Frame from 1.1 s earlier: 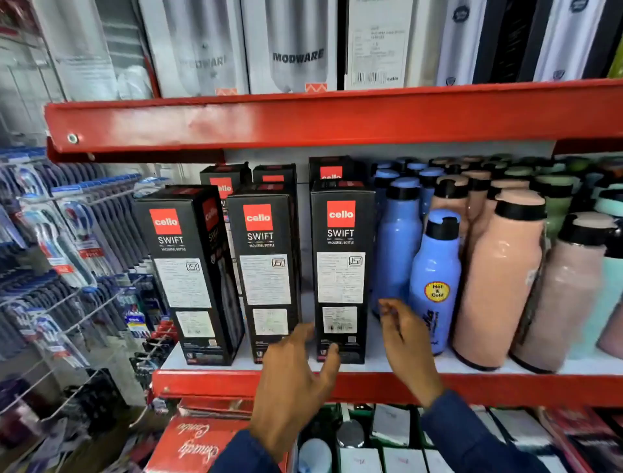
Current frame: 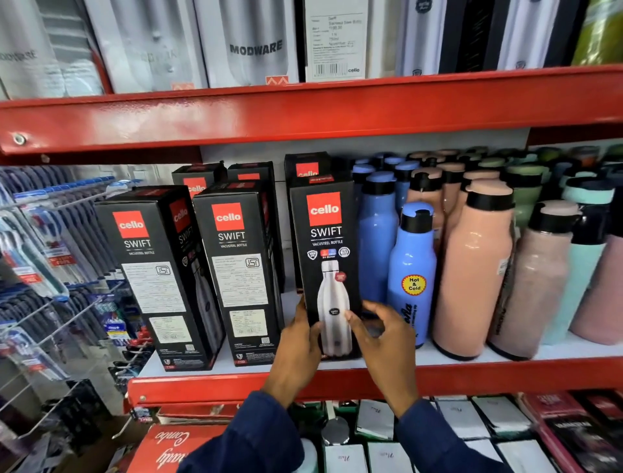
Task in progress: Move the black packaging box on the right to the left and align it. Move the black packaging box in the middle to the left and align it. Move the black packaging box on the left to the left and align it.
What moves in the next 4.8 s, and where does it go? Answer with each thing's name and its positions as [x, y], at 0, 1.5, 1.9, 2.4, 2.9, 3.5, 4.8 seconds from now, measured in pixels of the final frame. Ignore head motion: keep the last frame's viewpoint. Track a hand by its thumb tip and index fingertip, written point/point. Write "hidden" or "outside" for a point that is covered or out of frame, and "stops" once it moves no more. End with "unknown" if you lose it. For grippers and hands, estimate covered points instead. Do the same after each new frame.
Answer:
black Cello Swift bottle box: [242, 273] [225, 268] [237, 260] [247, 274] [217, 279] stops
left hand: [317, 322]/[311, 294] [266, 328]/[216, 293] [249, 339]/[209, 284] [238, 327]/[230, 289] [182, 343]/[187, 327] [190, 331]/[144, 292] [157, 360]/[156, 345]
right hand: [347, 316]/[355, 302] [283, 320]/[268, 298] [275, 318]/[281, 286] [272, 328]/[280, 303] [245, 335]/[233, 317] [191, 322]/[190, 296] [192, 362]/[195, 339]

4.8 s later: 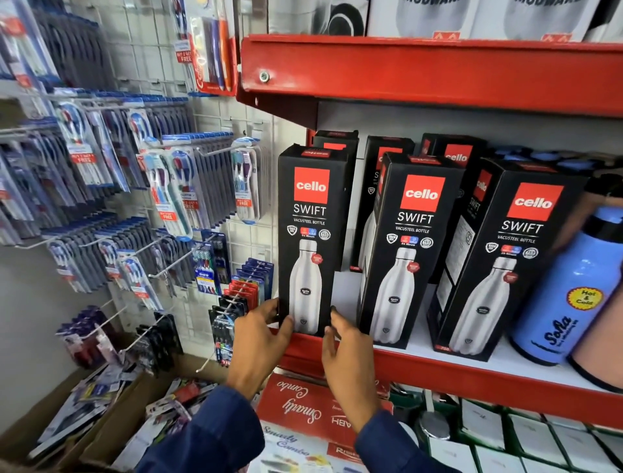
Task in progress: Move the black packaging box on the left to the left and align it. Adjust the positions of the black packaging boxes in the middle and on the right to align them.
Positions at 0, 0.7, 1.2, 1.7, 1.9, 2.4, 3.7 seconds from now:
black Cello Swift bottle box: [406, 250] [406, 250] [406, 250] [411, 255] [407, 254] [405, 255] [386, 252]
left hand: [290, 315]/[285, 301] [285, 316]/[279, 293] [363, 333]/[337, 298] [374, 327]/[368, 311] [368, 329]/[363, 314] [367, 331]/[354, 307] [460, 347]/[445, 318]
right hand: [327, 325]/[327, 304] [356, 344]/[350, 328] [403, 343]/[409, 319] [414, 347]/[415, 313] [414, 348]/[413, 317] [415, 351]/[417, 325] [498, 365]/[499, 332]

